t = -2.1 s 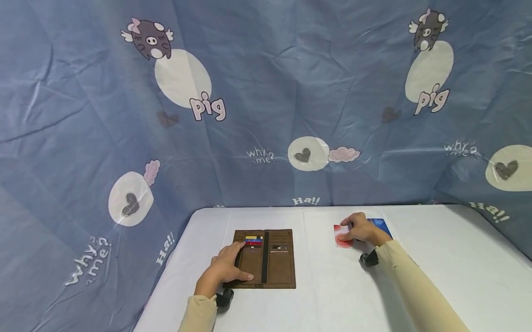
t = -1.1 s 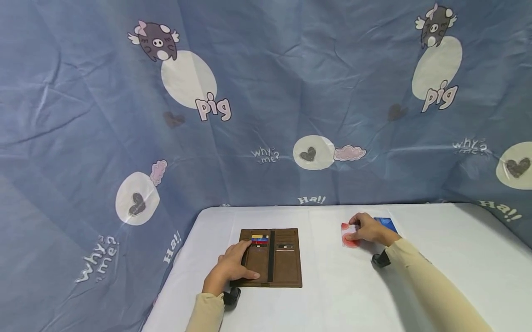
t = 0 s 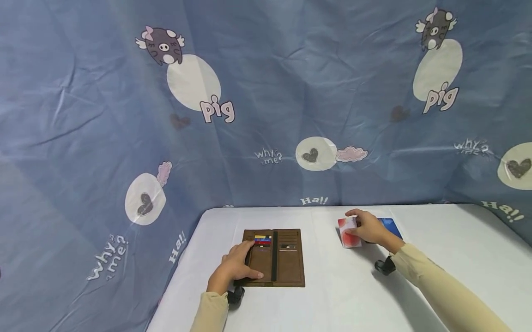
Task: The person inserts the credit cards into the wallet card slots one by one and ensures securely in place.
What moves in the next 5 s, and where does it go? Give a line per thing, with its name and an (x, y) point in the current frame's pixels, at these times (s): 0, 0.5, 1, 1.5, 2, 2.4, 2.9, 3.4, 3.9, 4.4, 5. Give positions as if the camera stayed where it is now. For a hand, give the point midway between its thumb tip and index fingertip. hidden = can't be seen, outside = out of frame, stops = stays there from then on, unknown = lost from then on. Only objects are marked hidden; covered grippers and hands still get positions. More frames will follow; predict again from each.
red and white credit card: (349, 232) (341, 228) (329, 225) (317, 223) (305, 221) (296, 223) (291, 228) (288, 231) stops
right hand: (340, 224) (334, 217) (321, 215) (311, 214) (298, 212) (291, 215) (285, 220) (283, 224) (284, 224) (287, 223) (288, 226)

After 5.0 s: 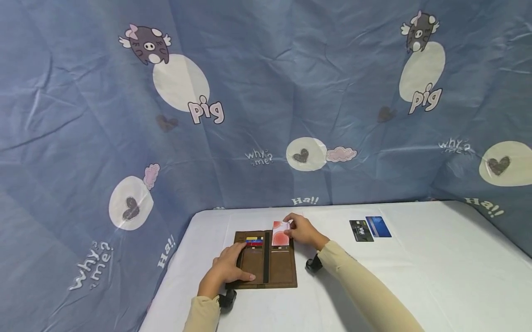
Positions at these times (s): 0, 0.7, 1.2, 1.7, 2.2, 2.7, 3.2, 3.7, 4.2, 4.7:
right hand: (279, 228) (278, 232) (278, 233) (277, 234) (277, 236) (277, 239) (276, 239) (275, 242) (275, 245) (275, 247)

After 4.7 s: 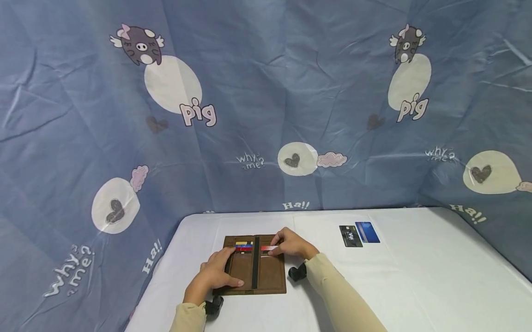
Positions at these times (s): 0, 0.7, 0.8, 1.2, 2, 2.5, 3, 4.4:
right hand: (265, 252) (265, 252) (265, 252) (265, 252) (279, 241) (305, 234) (332, 228) (342, 234)

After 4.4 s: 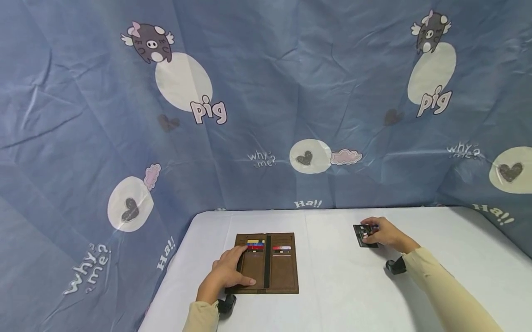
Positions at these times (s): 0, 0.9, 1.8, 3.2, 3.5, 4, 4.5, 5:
black credit card: (366, 235) (364, 242) (364, 243) (361, 246) (360, 248) (358, 250) (355, 247) (346, 242)
right hand: (356, 233) (357, 238) (356, 239) (353, 242) (350, 243) (349, 245) (346, 242) (338, 235)

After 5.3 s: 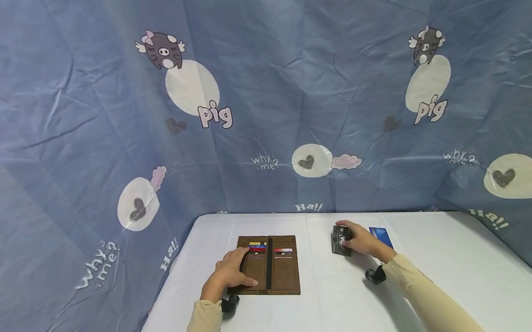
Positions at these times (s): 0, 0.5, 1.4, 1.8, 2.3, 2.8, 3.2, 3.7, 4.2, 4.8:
black credit card: (343, 241) (332, 231) (309, 224) (301, 225) (295, 228) (288, 233) (285, 235) stops
right hand: (333, 235) (327, 225) (304, 218) (295, 219) (289, 221) (283, 226) (281, 227) stops

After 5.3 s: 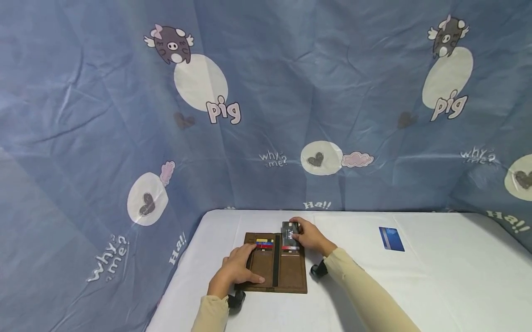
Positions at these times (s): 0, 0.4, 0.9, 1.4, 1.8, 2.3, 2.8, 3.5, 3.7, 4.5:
right hand: (285, 229) (284, 230) (284, 232) (284, 237) (284, 237) (284, 237) (286, 238) (286, 239) stops

